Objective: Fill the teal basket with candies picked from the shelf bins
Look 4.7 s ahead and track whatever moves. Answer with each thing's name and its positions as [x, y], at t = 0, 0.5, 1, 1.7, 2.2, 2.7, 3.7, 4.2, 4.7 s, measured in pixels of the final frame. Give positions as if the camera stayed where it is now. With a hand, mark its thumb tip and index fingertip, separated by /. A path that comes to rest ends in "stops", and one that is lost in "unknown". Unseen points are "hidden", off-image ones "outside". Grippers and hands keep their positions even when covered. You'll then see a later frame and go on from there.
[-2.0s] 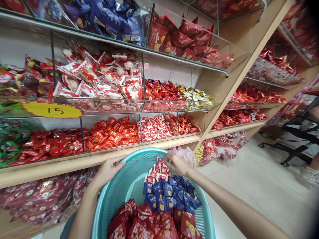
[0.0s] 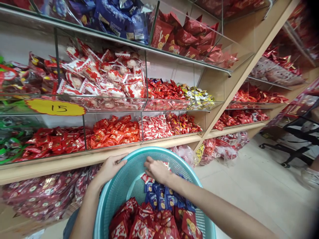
teal plastic basket: [154, 202] [153, 201] [152, 199] [154, 197] [154, 198] [153, 201] [153, 210] [141, 233] [145, 208]
small red-and-white candy: hidden hidden hidden hidden [165, 129] [160, 164] [164, 169] stops
left hand: [130, 161]/[130, 154] [129, 161]/[130, 154] [129, 161]/[130, 154] [129, 161]/[130, 154] [129, 161]/[130, 154] [129, 161]/[130, 154] [125, 164]/[127, 155] [110, 172]/[114, 165] [114, 169]/[118, 164]
right hand: [146, 170]/[147, 168] [146, 174]/[145, 174] [143, 174]/[144, 174] [163, 132]/[163, 132] [166, 129]/[165, 130] [164, 160]/[164, 162] unknown

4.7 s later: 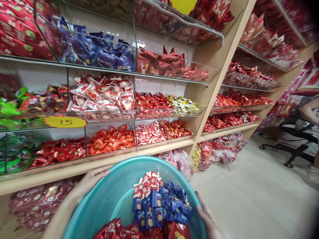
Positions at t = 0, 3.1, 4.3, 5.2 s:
teal plastic basket: [138, 204] [146, 189] stops
small red-and-white candy: hidden [158, 132] [155, 166] [153, 167]
left hand: [111, 171]/[115, 167] [120, 160]/[122, 159] [119, 161]/[121, 161] [117, 162]/[121, 160]
right hand: [198, 199]/[196, 189] [157, 134]/[158, 124] [160, 172]/[151, 162] [141, 141]/[143, 137]

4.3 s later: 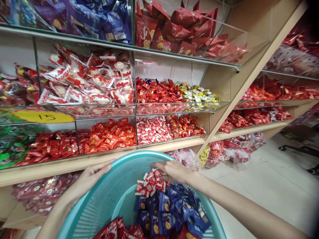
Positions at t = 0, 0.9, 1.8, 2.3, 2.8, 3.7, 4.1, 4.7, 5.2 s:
small red-and-white candy: hidden hidden [154, 135] [161, 169] [163, 173] [163, 173] [163, 173] hidden hidden
small red-and-white candy: hidden hidden hidden hidden hidden [164, 128] [169, 127] [164, 172] [164, 174]
right hand: [162, 179]/[151, 166] [142, 139]/[145, 134] [150, 141]/[154, 139] [166, 170]/[166, 168] [166, 138]/[166, 139] [164, 130]/[163, 129] [169, 127]/[169, 130] [168, 175]/[171, 179] [166, 139]/[164, 140]

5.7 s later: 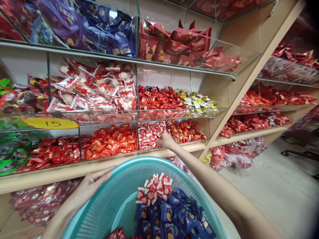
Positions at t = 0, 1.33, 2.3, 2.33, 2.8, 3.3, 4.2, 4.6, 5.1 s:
small red-and-white candy: hidden [165, 135] [160, 177] [160, 177] [160, 177] [160, 177] hidden hidden hidden
small red-and-white candy: hidden hidden hidden hidden hidden [160, 134] [158, 172] stops
right hand: [158, 143]/[159, 144] [162, 137]/[167, 140] [161, 168]/[164, 172] [161, 164]/[164, 168] [155, 138]/[157, 142] [158, 136]/[162, 140] [161, 166]/[164, 168] [164, 138]/[163, 138] [162, 139]/[161, 140]

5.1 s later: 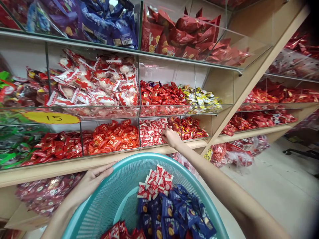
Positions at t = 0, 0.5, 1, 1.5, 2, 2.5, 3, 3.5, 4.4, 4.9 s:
small red-and-white candy: [163, 133] [171, 135] [166, 168] [167, 172] [166, 175] [166, 175] [166, 175] [166, 175] hidden hidden
small red-and-white candy: hidden hidden hidden hidden hidden hidden [159, 136] [167, 137] [169, 171] [170, 173]
right hand: [163, 136]/[162, 137] [172, 136]/[170, 137] [170, 167]/[170, 172] [172, 170]/[171, 172] [167, 139]/[167, 140] [155, 142]/[158, 139] [156, 143]/[158, 139] [164, 142]/[167, 143] [171, 175]/[173, 170] [164, 136]/[166, 139]

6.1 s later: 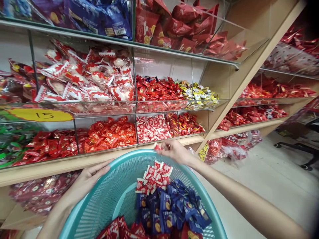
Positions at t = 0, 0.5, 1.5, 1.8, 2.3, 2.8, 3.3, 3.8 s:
small red-and-white candy: [158, 148] [163, 177] [164, 176] [164, 177] [164, 177] [164, 177] hidden hidden
small red-and-white candy: hidden hidden hidden hidden [151, 125] [155, 124] [150, 170] [149, 171]
right hand: [158, 150]/[165, 152] [164, 183]/[169, 186] [168, 178]/[171, 178] [161, 140]/[162, 139] [155, 133]/[150, 129] [154, 128]/[154, 123] [150, 176]/[154, 170] [152, 178]/[153, 169]

